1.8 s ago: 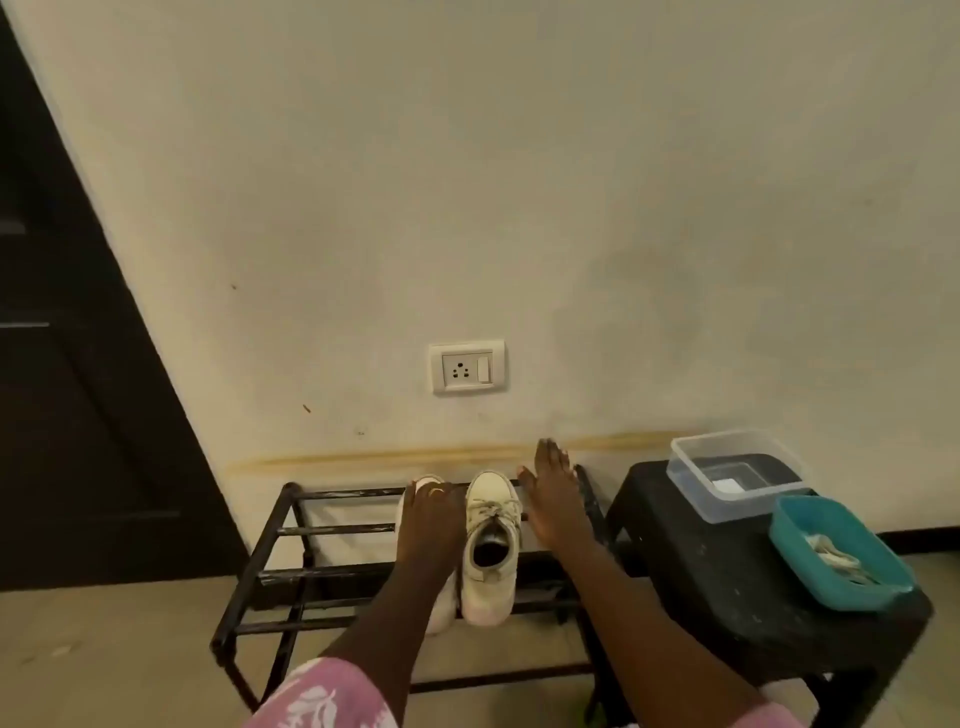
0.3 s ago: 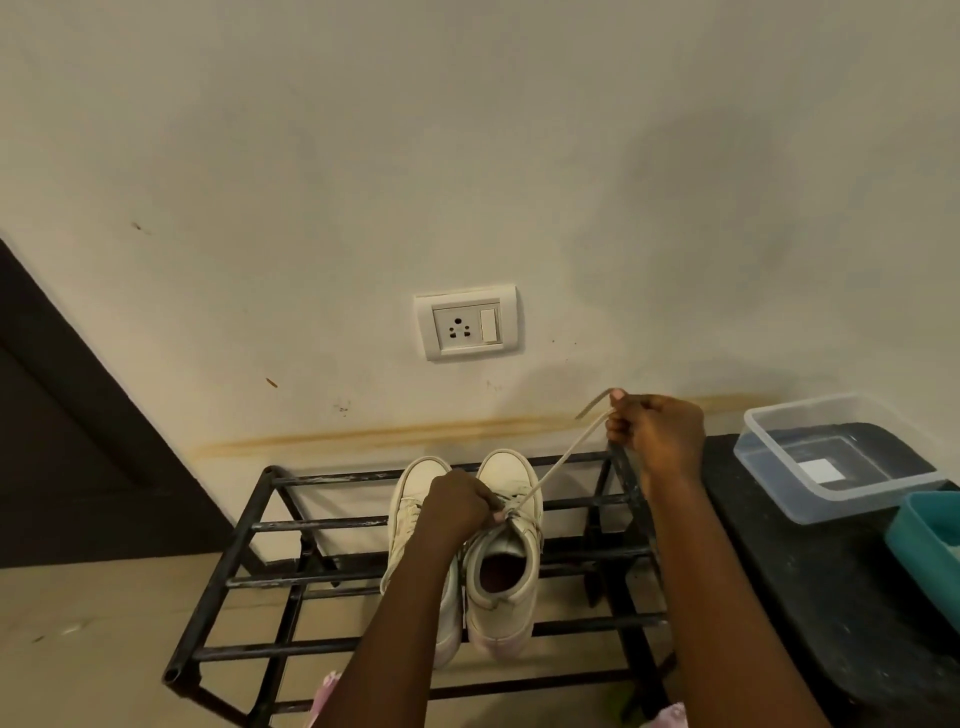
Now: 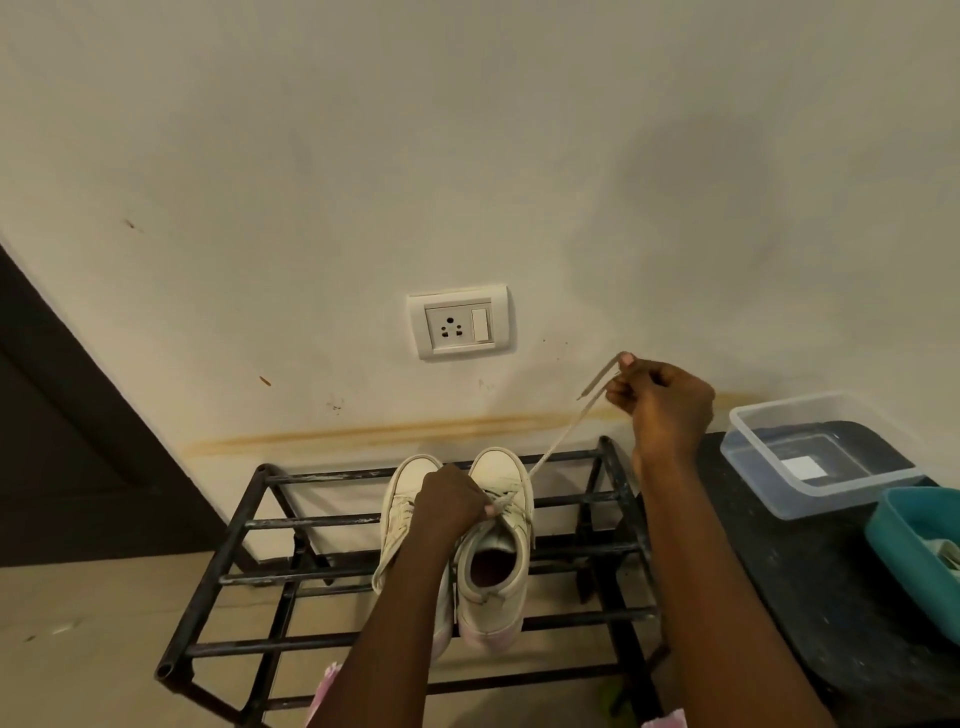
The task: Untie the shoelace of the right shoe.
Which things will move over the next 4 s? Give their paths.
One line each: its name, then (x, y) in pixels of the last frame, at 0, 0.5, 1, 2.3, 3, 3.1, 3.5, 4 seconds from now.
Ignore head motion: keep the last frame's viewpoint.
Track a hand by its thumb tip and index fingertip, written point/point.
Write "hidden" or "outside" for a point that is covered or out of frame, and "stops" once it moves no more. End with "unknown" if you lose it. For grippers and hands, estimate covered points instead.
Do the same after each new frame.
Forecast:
white shoelace: (558, 441) (511, 501) (497, 494) (497, 500) (490, 497) (490, 495) (499, 486) (506, 453)
left hand: (488, 509)/(483, 500) (497, 515)/(490, 503) (473, 474)/(476, 481) (476, 514)/(488, 528) (471, 466)/(474, 492) (466, 459)/(472, 485) (449, 398)/(456, 419) (415, 288)/(421, 289)
right hand: (623, 353)/(623, 361) (536, 456)/(528, 439) (515, 513)/(509, 505) (516, 504)/(512, 508) (520, 515)/(513, 498) (513, 499)/(512, 487) (552, 440)/(556, 423) (600, 317)/(605, 294)

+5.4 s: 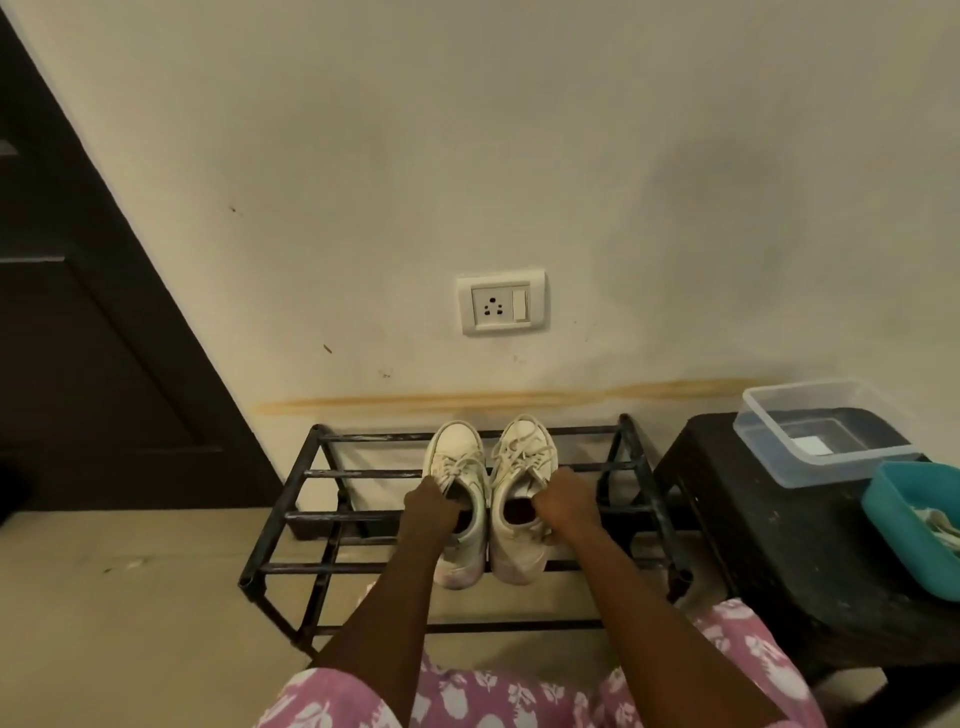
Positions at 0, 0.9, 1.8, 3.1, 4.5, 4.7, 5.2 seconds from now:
white sneaker: (458, 503) (405, 487) stops
left hand: (448, 504)/(435, 490) (410, 467)/(388, 439) (504, 468)/(490, 485) stops
right hand: (541, 495)/(546, 496) (536, 491)/(538, 487) (537, 458)/(536, 467) (518, 449)/(514, 452) (576, 448)/(574, 448) (525, 447)/(520, 443) (570, 423)/(573, 424)

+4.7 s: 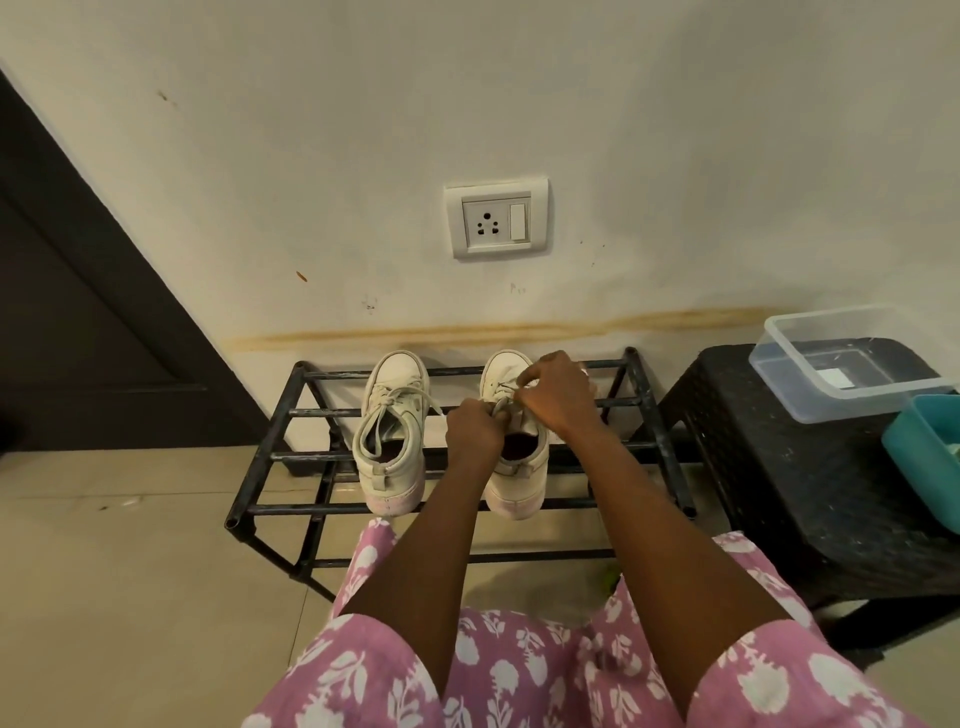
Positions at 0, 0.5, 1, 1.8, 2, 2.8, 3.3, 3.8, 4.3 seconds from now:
white shoelace: (513, 390) (533, 382) (517, 388) (542, 386) (513, 389) (528, 384) (549, 392) (530, 387) (508, 392)
left hand: (503, 408)/(496, 424) (501, 411)/(493, 427) (502, 409)/(494, 423) (502, 411)/(498, 423) (500, 407)/(495, 422) (505, 413)/(497, 423) (508, 391)/(510, 389) (512, 395)/(515, 394) (490, 401)/(489, 393)
right hand: (523, 385)/(518, 380) (573, 359)/(576, 360) (524, 389)/(522, 375) (592, 367)/(589, 364) (511, 394)/(511, 379) (551, 378)/(545, 375) (585, 398)/(586, 401) (530, 398)/(537, 397) (527, 404)/(543, 394)

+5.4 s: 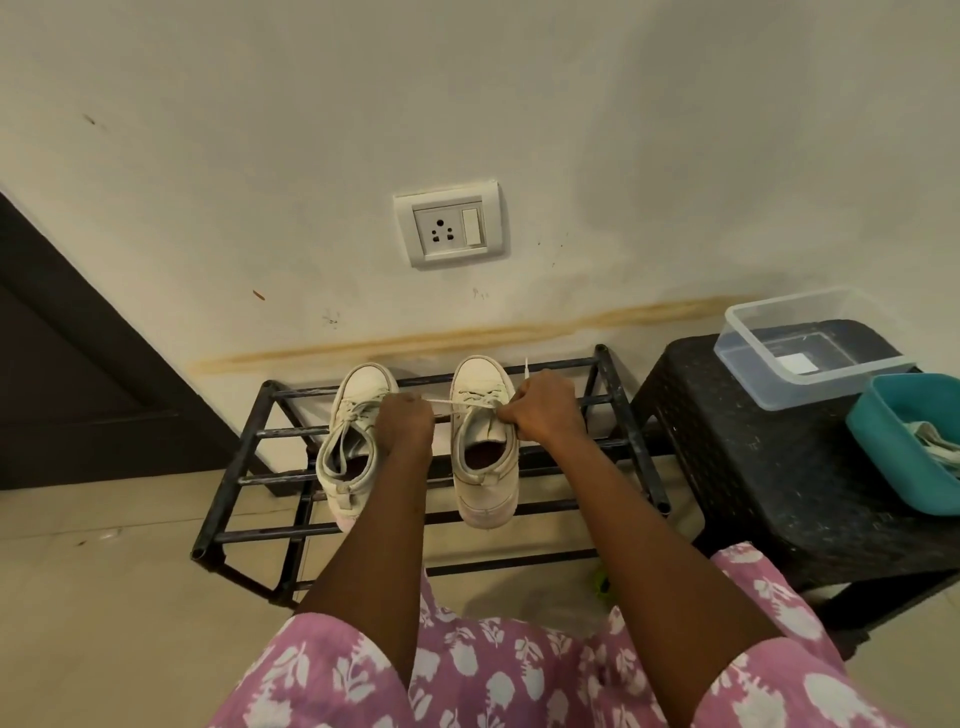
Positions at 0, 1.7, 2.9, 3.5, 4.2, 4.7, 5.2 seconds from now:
white shoelace: (456, 402) (475, 399) (464, 404) (481, 398) (466, 400) (470, 399) (488, 395)
left hand: (413, 411)/(411, 403) (462, 414)/(470, 379) (454, 399)/(451, 397) (493, 407)/(491, 403) (448, 396)/(439, 392) (442, 398)/(442, 380) (481, 393)/(473, 391)

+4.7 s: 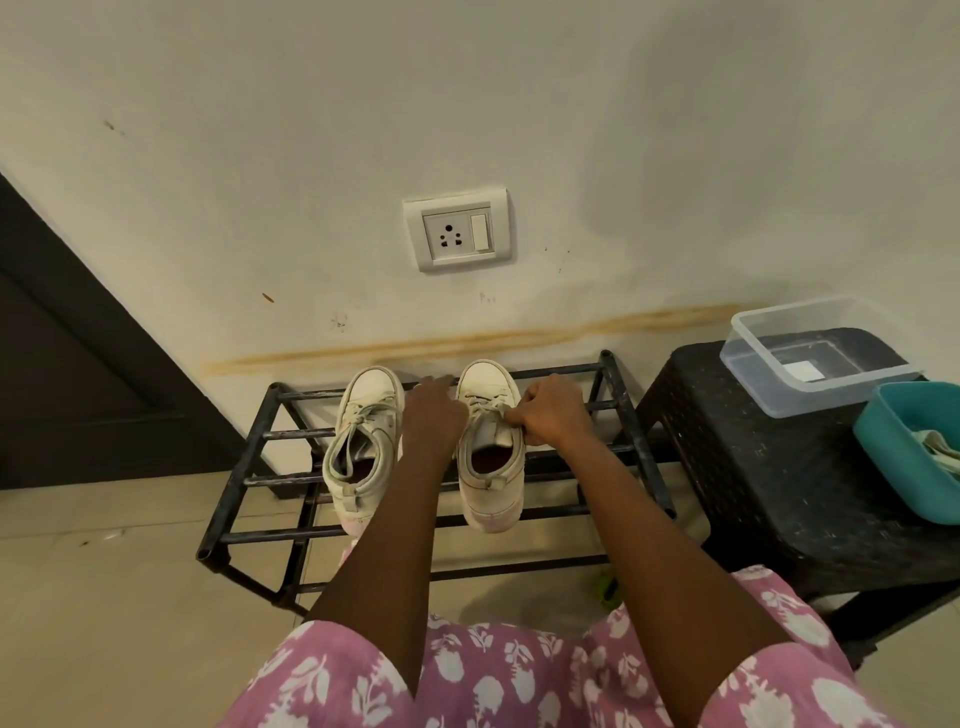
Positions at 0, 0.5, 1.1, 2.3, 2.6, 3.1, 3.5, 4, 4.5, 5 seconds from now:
white shoelace: (475, 404) (494, 400) (475, 405) (485, 402) (498, 402) (483, 403) (467, 398) (500, 402) (475, 402) (481, 404)
left hand: (448, 402)/(448, 385) (487, 398)/(479, 396) (460, 389)/(472, 387) (481, 368)/(484, 371) (502, 405)/(476, 406) (463, 383)/(462, 388) (427, 380)/(431, 361) (495, 403)/(479, 398) (455, 376)/(454, 381) (465, 380)/(449, 356)

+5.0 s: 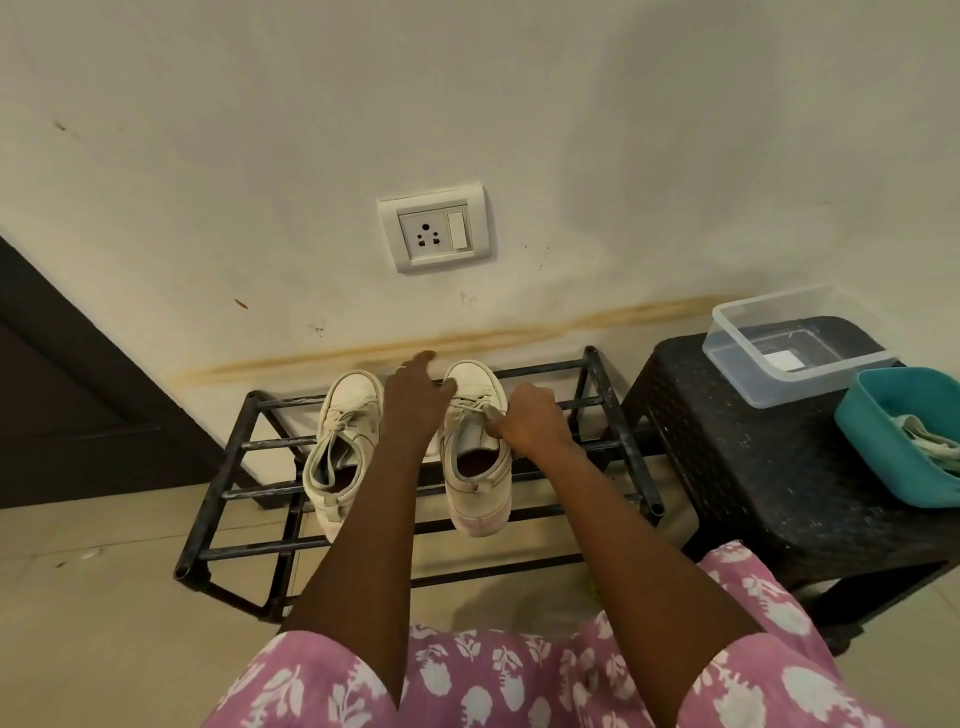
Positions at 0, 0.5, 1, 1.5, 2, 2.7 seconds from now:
white shoelace: (465, 404) (474, 404) (487, 401) (442, 390) (450, 413) (463, 401)
left hand: (448, 380)/(431, 357) (470, 396)/(468, 400) (477, 400)/(472, 404) (383, 358)/(386, 355) (414, 399)/(409, 395) (468, 409)/(447, 426)
right hand: (482, 422)/(505, 410) (487, 421)/(506, 412) (488, 418)/(506, 408) (483, 424)/(504, 413) (482, 416)/(500, 400) (479, 397)/(473, 393)

